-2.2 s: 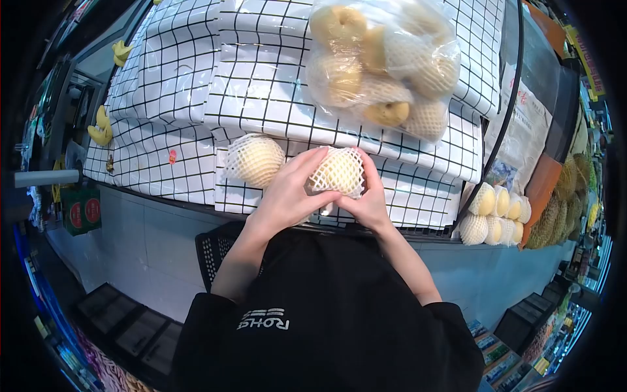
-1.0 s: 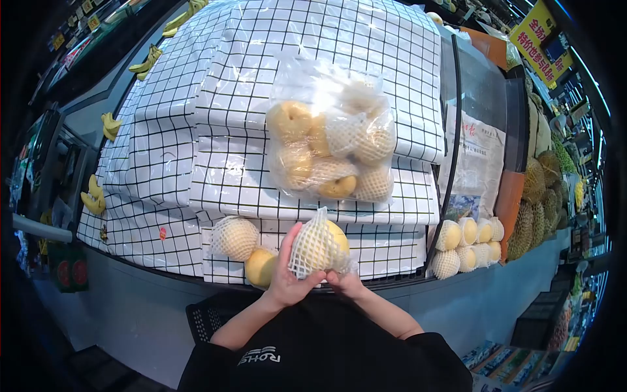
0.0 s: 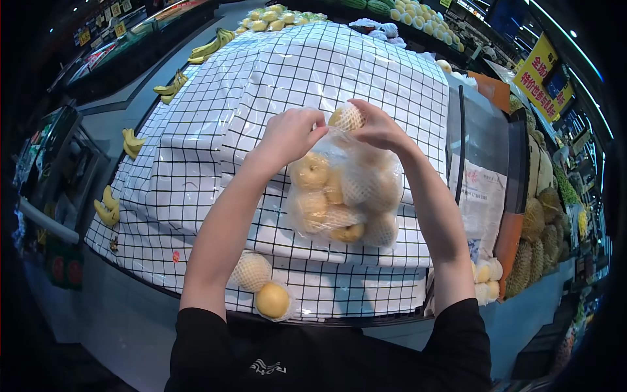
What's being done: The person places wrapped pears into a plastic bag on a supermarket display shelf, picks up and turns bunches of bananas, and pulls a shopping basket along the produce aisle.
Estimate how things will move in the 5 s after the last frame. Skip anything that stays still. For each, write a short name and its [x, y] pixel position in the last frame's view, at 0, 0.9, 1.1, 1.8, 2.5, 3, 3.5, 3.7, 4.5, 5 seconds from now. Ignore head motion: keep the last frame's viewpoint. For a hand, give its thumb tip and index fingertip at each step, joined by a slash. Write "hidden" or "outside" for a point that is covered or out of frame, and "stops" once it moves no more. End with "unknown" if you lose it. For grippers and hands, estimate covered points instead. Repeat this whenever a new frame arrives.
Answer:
yellow pear in white foam net: [252, 271] [252, 271] [252, 271] [245, 267] [276, 288] [304, 290] [309, 297] [303, 293] [336, 265] [409, 144]
left hand: [326, 130]/[315, 129] [251, 190]/[246, 172] [229, 252]/[219, 239] [253, 272]/[232, 251] [282, 314]/[253, 266] [316, 309]/[289, 270] [307, 326]/[283, 264] [306, 309]/[279, 263] [328, 267]/[336, 224] [316, 139]/[319, 133]
right hand: [346, 137]/[349, 103] [359, 136]/[364, 111] [333, 239]/[331, 225] [301, 291]/[301, 277] [289, 325]/[296, 269] [292, 318]/[314, 264] [332, 295]/[300, 275] [321, 290]/[300, 273] [335, 283]/[329, 249] [425, 148]/[407, 135]

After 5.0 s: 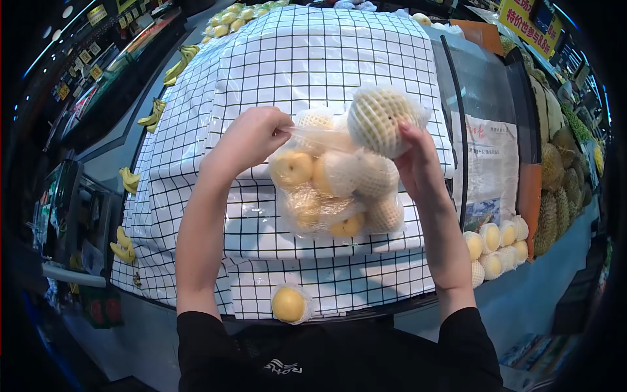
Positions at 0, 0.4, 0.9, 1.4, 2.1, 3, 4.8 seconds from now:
yellow pear in white foam net: [383, 121] [291, 108] [301, 100] [323, 120] [354, 166] stops
clear plastic bag of pears: [336, 176] [335, 176] [335, 176] [336, 172] [340, 173] [337, 170] [337, 190]
left hand: [282, 138]/[285, 131] [259, 128]/[263, 123] [266, 115]/[274, 116] [281, 97]/[278, 83] [283, 61]/[281, 55] [286, 118]/[291, 119] [237, 129]/[234, 117]
right hand: [403, 121]/[382, 108] [288, 109]/[287, 100] [304, 108]/[300, 93] [327, 113]/[324, 116] [319, 106]/[339, 122] [353, 59]/[356, 77] [401, 116]/[397, 107]

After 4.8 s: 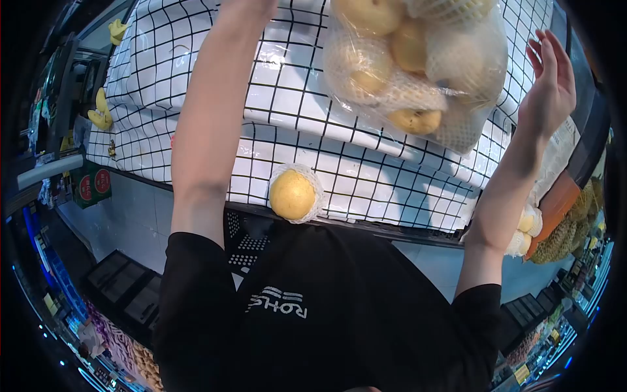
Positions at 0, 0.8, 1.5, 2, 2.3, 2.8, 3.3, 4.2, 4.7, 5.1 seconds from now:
yellow pear half covered in foam net: [294, 194] [299, 193] [331, 209] [362, 229] [367, 232] [371, 231] [407, 239] [526, 186] [519, 185] [518, 185]
left hand: outside [291, 193]/[276, 165] [327, 231]/[320, 186] [355, 257]/[359, 200] [360, 254]/[365, 206] [358, 249]/[366, 206] [391, 257]/[399, 216] [516, 216]/[524, 190] [514, 226]/[520, 199] [501, 222]/[508, 198]
right hand: [547, 42]/[541, 29] [297, 219]/[308, 164] [336, 229]/[349, 183] [357, 258]/[383, 197] [379, 246]/[385, 203] [373, 257]/[392, 204] [419, 274]/[415, 216] [521, 200]/[542, 177] [513, 201]/[533, 172] [513, 200]/[532, 170]

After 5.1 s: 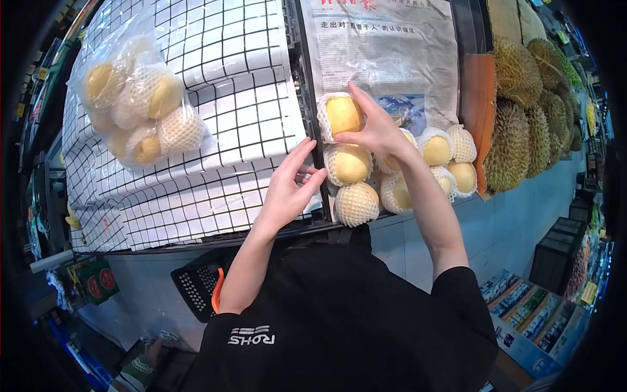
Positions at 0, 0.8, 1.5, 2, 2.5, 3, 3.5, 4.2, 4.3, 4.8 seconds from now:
black shopping basket with orange handle: [199, 284] [199, 284] [199, 284] [199, 284] [199, 284] [199, 284] [201, 302] [199, 302] [195, 303] [180, 302]
left hand: [322, 174]/[314, 142] [275, 207]/[273, 193] [268, 224]/[269, 217] [213, 232]/[213, 225] [203, 241]/[202, 240] [184, 260]/[181, 258] [215, 314]/[224, 316] [215, 324]/[222, 324] [213, 325]/[220, 326] [196, 330]/[203, 333]
right hand: [337, 139]/[347, 85] [349, 147]/[361, 113] [270, 248]/[261, 229] [235, 244]/[234, 230] [217, 227]/[221, 224] [215, 229]/[220, 226] [215, 239]/[219, 235] [197, 319]/[189, 316] [208, 324]/[196, 321] [204, 318]/[204, 317]

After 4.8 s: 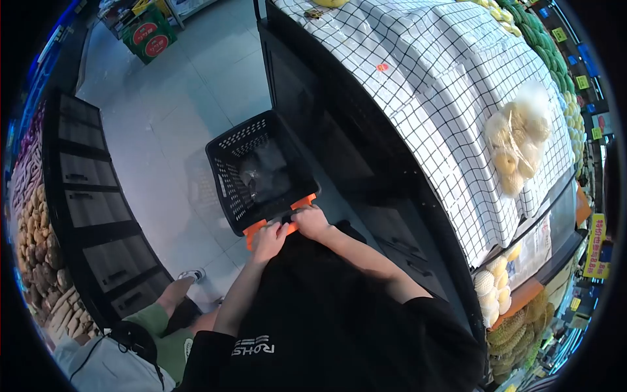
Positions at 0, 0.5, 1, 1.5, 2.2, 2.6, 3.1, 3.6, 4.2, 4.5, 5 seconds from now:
black shopping basket with orange handle: [262, 171] [249, 152] [235, 125] [229, 111] [221, 88] [221, 74] [226, 59] [236, 45] [254, 29] [263, 23] [275, 22]
left hand: [287, 225]/[281, 232] [254, 191]/[250, 200] [231, 146]/[228, 155] [219, 121]/[216, 127] [201, 85]/[198, 91] [194, 67]/[191, 73] [193, 49]/[189, 54] [197, 24]/[192, 30] [217, 4]/[213, 9] outside/[223, 3] outside
right hand: [298, 223]/[298, 221] [282, 193]/[280, 192] [260, 146]/[258, 147] [245, 120]/[245, 122] [224, 88]/[224, 88] [212, 78]/[215, 75] [206, 57]/[209, 57] [203, 36]/[205, 39] [221, 15]/[221, 17] [232, 10]/[233, 11] [242, 3]/[243, 5]

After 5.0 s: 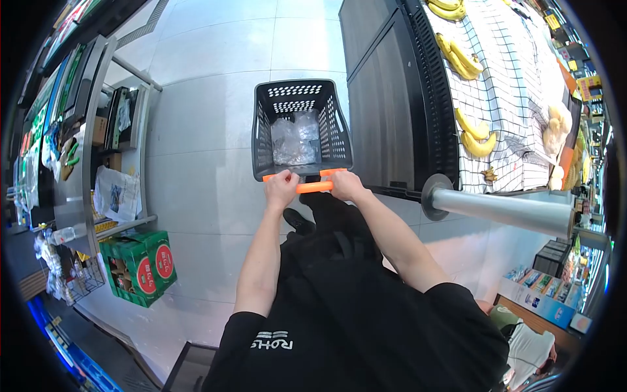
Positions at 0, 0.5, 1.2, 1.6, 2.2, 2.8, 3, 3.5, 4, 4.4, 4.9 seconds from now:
black shopping basket with orange handle: [300, 130] [327, 77] [331, 39] [327, 20] [338, 14] [350, 11] [362, 10] [376, 25] [377, 28] [411, 8] [411, 8]
left hand: [294, 174]/[289, 181] [287, 131]/[283, 138] [288, 85]/[282, 93] [292, 61]/[287, 68] [323, 68]/[324, 64] [330, 55]/[328, 52] [330, 51]/[327, 48] [337, 44]/[331, 43] [341, 39]/[328, 41] [394, 32]/[391, 36] [450, 60]/[451, 67]
right hand: [336, 187]/[328, 184] [325, 151]/[321, 151] [318, 110]/[315, 110] [318, 82]/[316, 81] [329, 74]/[328, 67] [330, 61]/[332, 56] [338, 49]/[341, 48] [384, 35]/[380, 33] [458, 40]/[456, 39] [470, 78]/[475, 89] [466, 69]/[472, 81]

